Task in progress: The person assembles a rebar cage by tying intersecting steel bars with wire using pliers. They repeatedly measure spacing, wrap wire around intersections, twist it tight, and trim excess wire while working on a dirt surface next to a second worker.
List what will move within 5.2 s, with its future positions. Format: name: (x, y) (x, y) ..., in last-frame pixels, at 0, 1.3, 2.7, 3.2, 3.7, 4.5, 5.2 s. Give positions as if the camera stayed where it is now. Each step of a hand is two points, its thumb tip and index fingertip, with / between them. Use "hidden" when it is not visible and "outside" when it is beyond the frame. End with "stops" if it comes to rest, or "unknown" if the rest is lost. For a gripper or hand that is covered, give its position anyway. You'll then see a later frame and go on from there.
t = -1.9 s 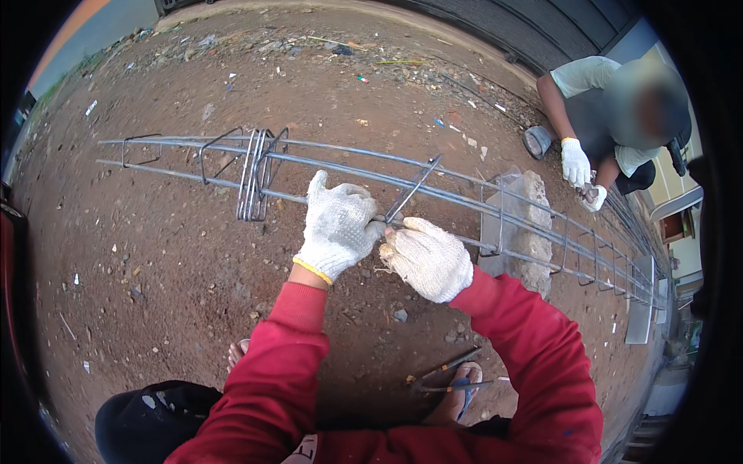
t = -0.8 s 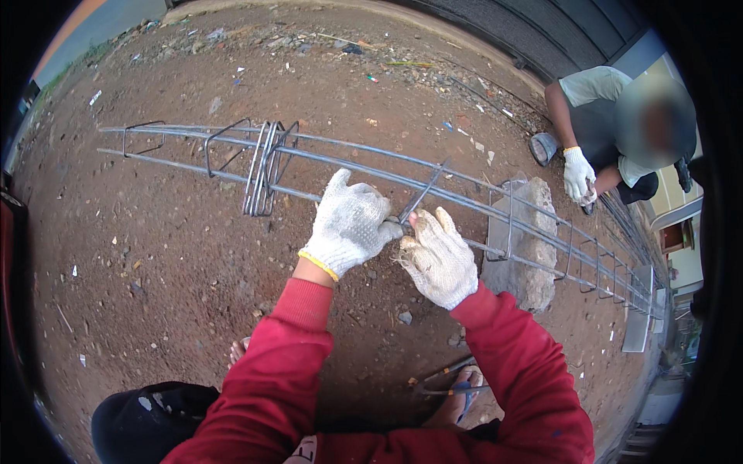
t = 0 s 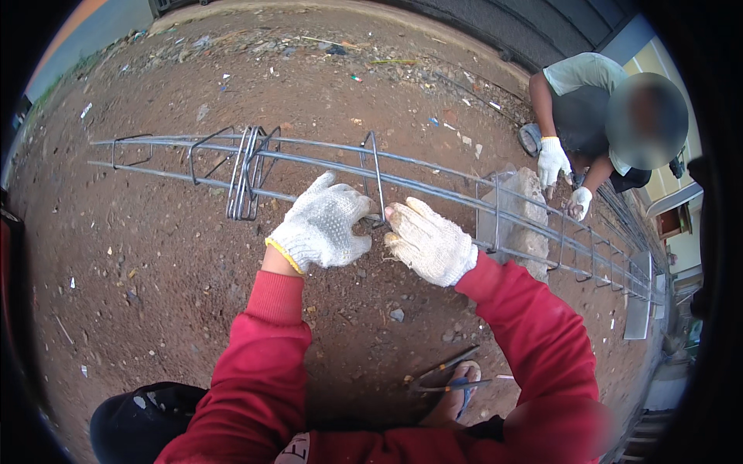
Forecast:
left hand: (378, 232)/(361, 217) (390, 210)/(364, 216) (392, 221)/(364, 221) (390, 233)/(366, 226) (371, 231)/(366, 226) (368, 243)/(363, 224) (364, 233)/(374, 203)
right hand: (400, 254)/(391, 240) (390, 237)/(405, 221) (407, 221)/(396, 195) (401, 230)/(408, 191) (386, 250)/(383, 233) (411, 243)/(384, 218) (409, 238)/(381, 223)

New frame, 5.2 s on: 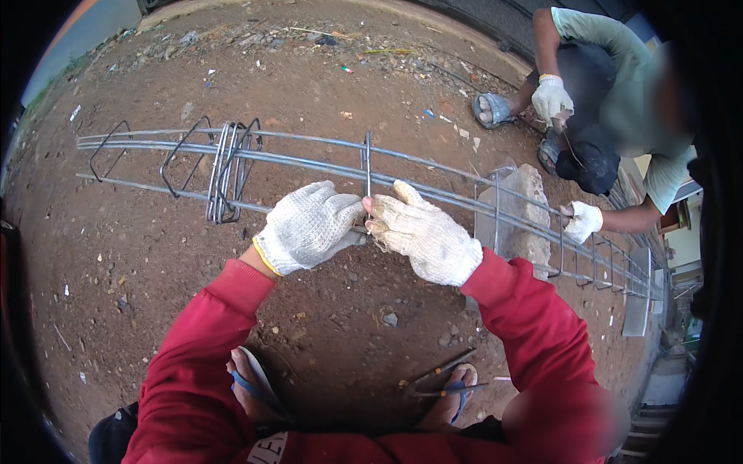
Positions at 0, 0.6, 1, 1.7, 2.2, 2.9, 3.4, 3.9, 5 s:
rectangular steel stirrup: (368, 177) (368, 176) (368, 177) (366, 178) (375, 181) (373, 164) (373, 185) (383, 178) (375, 183)
pliers with orange and grey handles: (434, 380) (434, 380) (434, 380) (434, 380) (434, 380) (434, 380) (434, 380) (434, 380) (456, 361)
left hand: (353, 239)/(363, 207) (358, 244)/(354, 226) (357, 239)/(354, 225) (378, 227)/(342, 225) (374, 246)/(344, 226) (352, 231)/(377, 234) (356, 224)/(362, 243) (345, 219)/(332, 243) (370, 250)/(388, 277)
right hand: (401, 243)/(370, 229) (399, 244)/(371, 231) (399, 246)/(369, 231) (377, 277)/(370, 254) (438, 250)/(427, 228) (386, 231)/(366, 220) (483, 287)/(462, 277) (473, 406)/(468, 400) (490, 380)/(488, 363)

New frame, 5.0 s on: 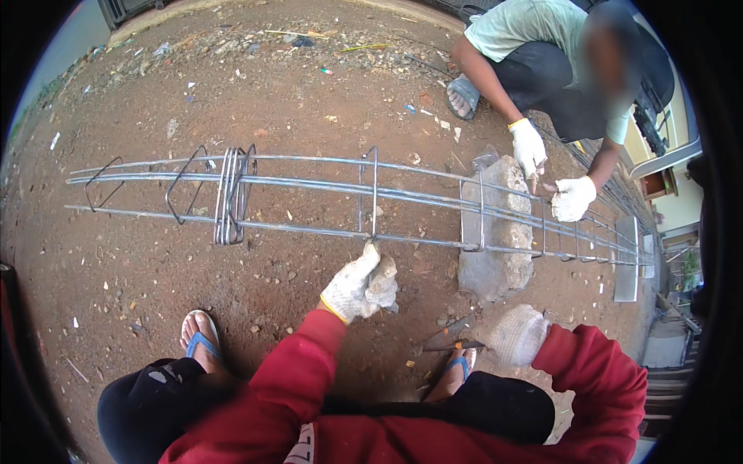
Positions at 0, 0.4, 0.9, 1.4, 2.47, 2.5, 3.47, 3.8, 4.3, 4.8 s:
pliers with orange and grey handles: (455, 340) (419, 289) (444, 266) (422, 261) (420, 256) (418, 256) (422, 314) (409, 319) (384, 314) (377, 315)
left hand: (369, 251)/(387, 273) (405, 303)/(423, 299) (460, 330)/(474, 315) (446, 303)/(466, 302) (444, 283)/(464, 292) (444, 282)/(464, 291) (401, 178)/(392, 167) (392, 170)/(394, 169) (398, 173)/(398, 170) (406, 172)/(405, 162)
right hand: (487, 354)/(484, 339) (484, 343)/(500, 302) (498, 254)/(500, 226) (479, 265)/(482, 234) (483, 263)/(488, 257) (480, 264)/(486, 255) (424, 368)/(434, 356) (404, 366)/(414, 356) (395, 363)/(380, 373) (406, 360)/(380, 388)

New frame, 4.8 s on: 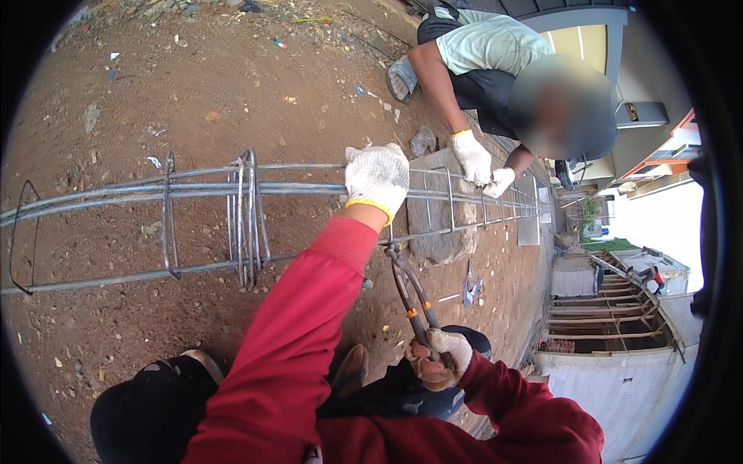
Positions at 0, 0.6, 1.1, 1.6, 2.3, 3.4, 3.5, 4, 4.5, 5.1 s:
pliers with orange and grey handles: (414, 302) (434, 300) (442, 290) (441, 293) (441, 279) (445, 282) (451, 277) (441, 282) (427, 291) (355, 308)
left hand: (391, 167)/(386, 157) (431, 250)/(441, 253) (444, 253)/(453, 260) (442, 248)/(449, 256) (458, 253)/(456, 263) (452, 245)/(453, 253) (454, 240)/(456, 247) (442, 247)/(447, 255) (429, 257)/(430, 267) (355, 311)/(347, 308)
right hand: (439, 328)/(424, 355) (451, 311)/(438, 338) (457, 332)/(465, 331) (448, 338)/(474, 318) (457, 341)/(485, 293) (465, 338)/(475, 323) (474, 328)/(493, 289) (457, 331)/(457, 321) (439, 327)/(438, 345) (368, 335)/(376, 309)

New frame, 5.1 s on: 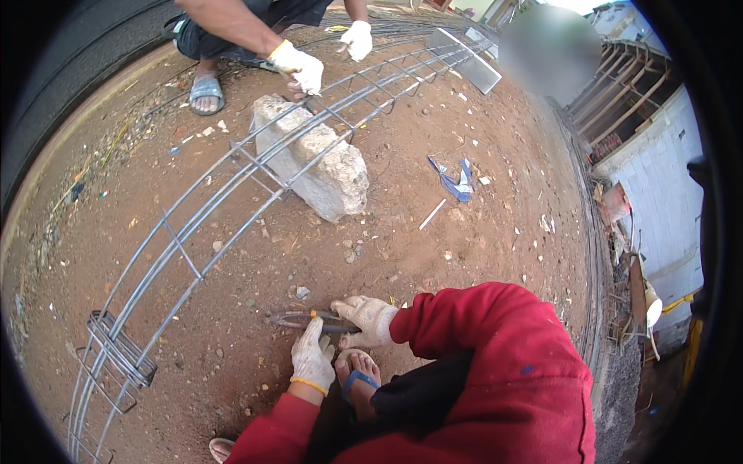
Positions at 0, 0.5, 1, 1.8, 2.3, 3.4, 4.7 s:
thin pink measuring stick: (432, 215) (432, 215) (432, 215) (432, 215) (429, 216) (273, 310) (276, 312)
left hand: (315, 323)/(316, 321) (296, 346)/(303, 346) (219, 397)/(211, 392) (147, 389)/(86, 313) (152, 392)/(79, 320) (144, 401)/(82, 340) (153, 370)/(92, 306)
right hand: (347, 334)/(339, 303) (378, 191)/(380, 184) (419, 219)/(421, 217) (380, 261)/(381, 257) (423, 221)/(432, 230) (333, 406)/(339, 394) (292, 289)/(283, 288)

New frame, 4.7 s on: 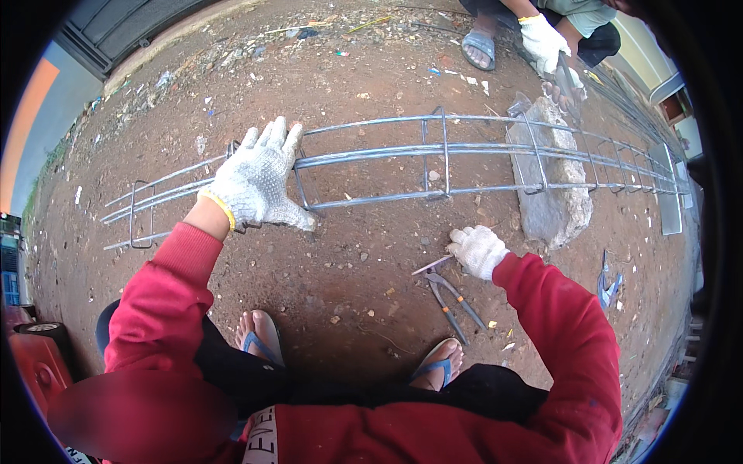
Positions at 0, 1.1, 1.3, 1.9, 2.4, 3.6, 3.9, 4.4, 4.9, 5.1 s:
thin pink measuring stick: (433, 264) (355, 196) (354, 203) (354, 204) (355, 200) (425, 284) stops
left hand: (304, 223)/(292, 124) (303, 225)/(307, 129) (301, 224)/(310, 133) (308, 229)/(311, 136) (314, 219)/(305, 130) (311, 220)/(311, 131) (310, 216)/(310, 131) (309, 222)/(308, 129) (300, 224)/(302, 123) (292, 239)/(273, 191)
right hand: (460, 259)/(452, 252) (404, 198)/(398, 182) (407, 202)/(402, 189) (405, 202)/(396, 186) (399, 195)/(397, 183) (404, 367)/(410, 362) (409, 305)/(414, 310) (415, 287)/(407, 277) (406, 296)/(398, 278) (381, 297)/(388, 282)

